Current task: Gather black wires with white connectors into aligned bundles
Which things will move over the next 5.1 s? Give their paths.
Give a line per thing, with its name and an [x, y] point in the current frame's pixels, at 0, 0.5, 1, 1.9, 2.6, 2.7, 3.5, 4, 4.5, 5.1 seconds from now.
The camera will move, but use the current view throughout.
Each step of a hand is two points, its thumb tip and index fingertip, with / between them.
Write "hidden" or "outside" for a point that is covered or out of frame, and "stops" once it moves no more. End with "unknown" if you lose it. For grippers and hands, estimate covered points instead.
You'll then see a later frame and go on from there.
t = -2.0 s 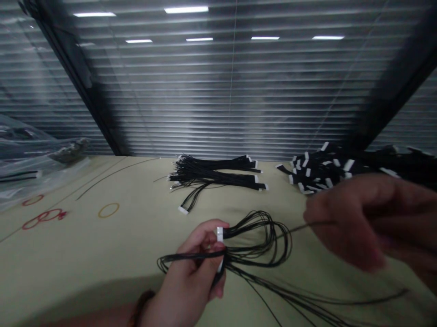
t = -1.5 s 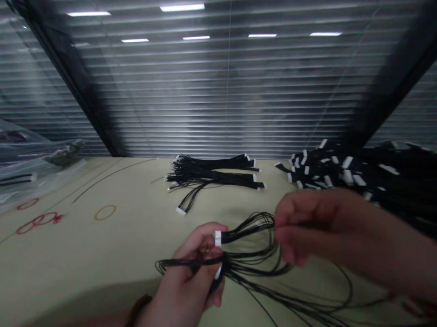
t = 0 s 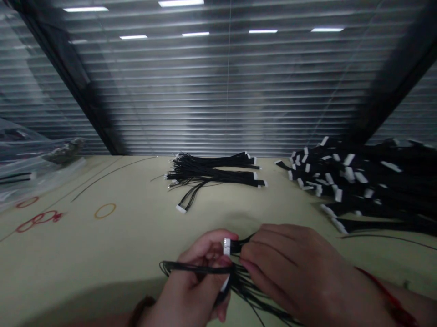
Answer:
black wire harness with white connectors: [234, 268] [238, 267] [235, 262] [235, 258] [234, 266] [234, 265] [235, 261] [231, 248] [231, 252] [232, 259]
left hand: [239, 260]/[236, 245] [234, 254]/[234, 243] [229, 255]/[229, 241] [230, 252]/[229, 237] [228, 252]/[232, 243] [228, 251]/[232, 242] [229, 247]/[230, 239] [220, 240]/[218, 228] [222, 241]/[221, 230] [226, 248]/[227, 236]
right hand: [250, 262]/[250, 273] [265, 234]/[265, 215] [266, 287]/[258, 307] unknown

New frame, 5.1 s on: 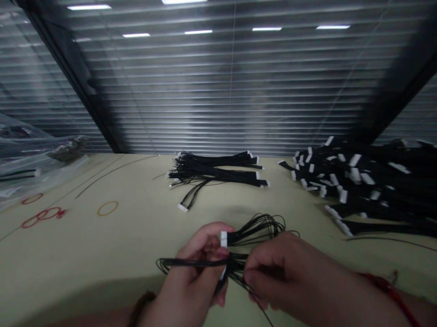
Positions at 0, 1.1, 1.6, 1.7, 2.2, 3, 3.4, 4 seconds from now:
black wire harness with white connectors: [235, 259] [236, 259] [238, 262] [238, 261] [236, 262] [234, 264] [237, 270] [238, 258]
left hand: [229, 248]/[230, 236] [232, 250]/[233, 240] [233, 256]/[233, 239] [232, 257]/[233, 240] [230, 253]/[229, 240] [229, 251]/[231, 239] [236, 256]/[241, 253] [232, 248]/[230, 236]
right hand: [258, 274]/[261, 305] [261, 268]/[265, 290] [354, 220]/[367, 259] unknown

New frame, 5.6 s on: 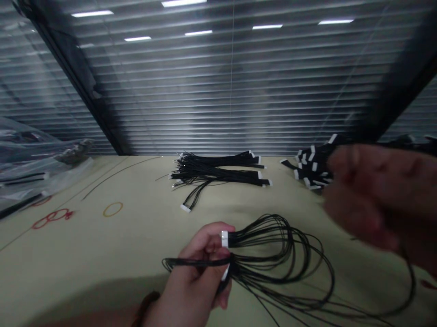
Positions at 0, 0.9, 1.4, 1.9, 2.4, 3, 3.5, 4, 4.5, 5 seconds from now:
black wire harness with white connectors: [239, 260] [238, 272] [242, 279] [243, 282] [245, 279] [230, 233] [230, 233] [230, 250] [232, 259] [232, 255]
left hand: [233, 248]/[231, 236] [230, 258]/[238, 247] [234, 268]/[243, 258] [233, 273]/[243, 260] [244, 270]/[247, 262] [215, 228]/[213, 213] [218, 231]/[216, 217] [227, 247]/[222, 230] [224, 249]/[225, 236] [227, 248]/[222, 233]
right hand: [343, 183]/[320, 213] [277, 272]/[264, 287] [273, 275]/[260, 287] [272, 277]/[259, 295] [266, 273]/[259, 295] [313, 262]/[308, 283] [277, 267]/[260, 275] [257, 270]/[242, 281] [260, 285]/[248, 299] [258, 269]/[258, 289]

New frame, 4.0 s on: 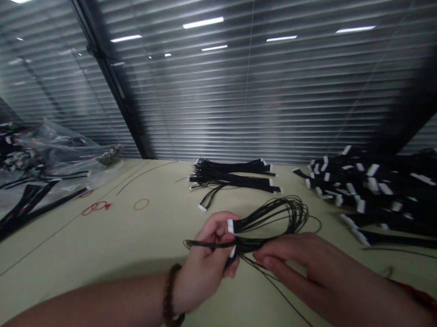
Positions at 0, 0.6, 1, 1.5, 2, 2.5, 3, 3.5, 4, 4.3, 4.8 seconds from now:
black wire harness with white connectors: [246, 241] [247, 247] [248, 244] [248, 237] [249, 245] [251, 256] [254, 261] [246, 236] [248, 247] [250, 251] [250, 245]
left hand: [243, 238]/[239, 224] [242, 237]/[242, 228] [243, 239]/[239, 226] [238, 232]/[237, 220] [244, 239]/[242, 229] [246, 248]/[248, 239] [247, 257]/[254, 250] [237, 233]/[236, 223] [243, 241]/[245, 231] [246, 242]/[250, 240] [244, 241]/[243, 232]
right hand: [268, 258]/[255, 268] [271, 272]/[261, 281] [270, 257]/[269, 274] unknown

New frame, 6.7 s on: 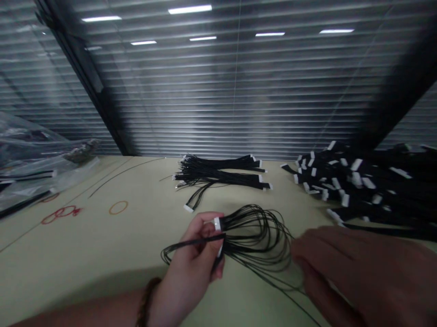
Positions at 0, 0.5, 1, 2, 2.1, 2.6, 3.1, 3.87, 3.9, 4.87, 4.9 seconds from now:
black wire harness with white connectors: [234, 238] [229, 230] [226, 228] [230, 234] [229, 234] [236, 244] [235, 259] [236, 263] [236, 263] [231, 231] [231, 232]
left hand: [224, 232]/[224, 224] [217, 225]/[212, 213] [216, 222]/[212, 212] [220, 229]/[218, 218] [220, 229]/[219, 219] [229, 242]/[226, 228] [233, 250]/[229, 237] [226, 256]/[234, 242] [226, 257]/[235, 242] [221, 228]/[219, 216] [221, 228]/[220, 216]
right hand: [308, 266]/[297, 271] [295, 269]/[291, 278] [337, 224]/[338, 243] [286, 252]/[290, 275] [295, 232]/[299, 246] [362, 174]/[333, 187] [257, 261]/[256, 263] [278, 261]/[266, 275] [278, 261]/[265, 275] unknown

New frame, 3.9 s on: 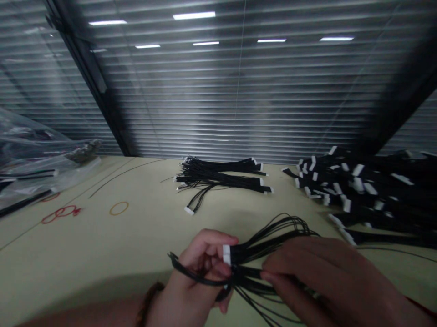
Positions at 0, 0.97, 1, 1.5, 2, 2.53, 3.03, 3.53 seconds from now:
black wire harness with white connectors: [239, 269] [233, 235] [233, 236] [240, 243] [244, 272] [249, 277] [253, 274] [281, 217]
left hand: [229, 262]/[238, 247] [223, 232]/[221, 219] [223, 232]/[221, 220] [230, 240]/[227, 226] [235, 269]/[241, 253] [243, 279]/[246, 258] [246, 276]/[252, 268] [179, 287]/[193, 218]

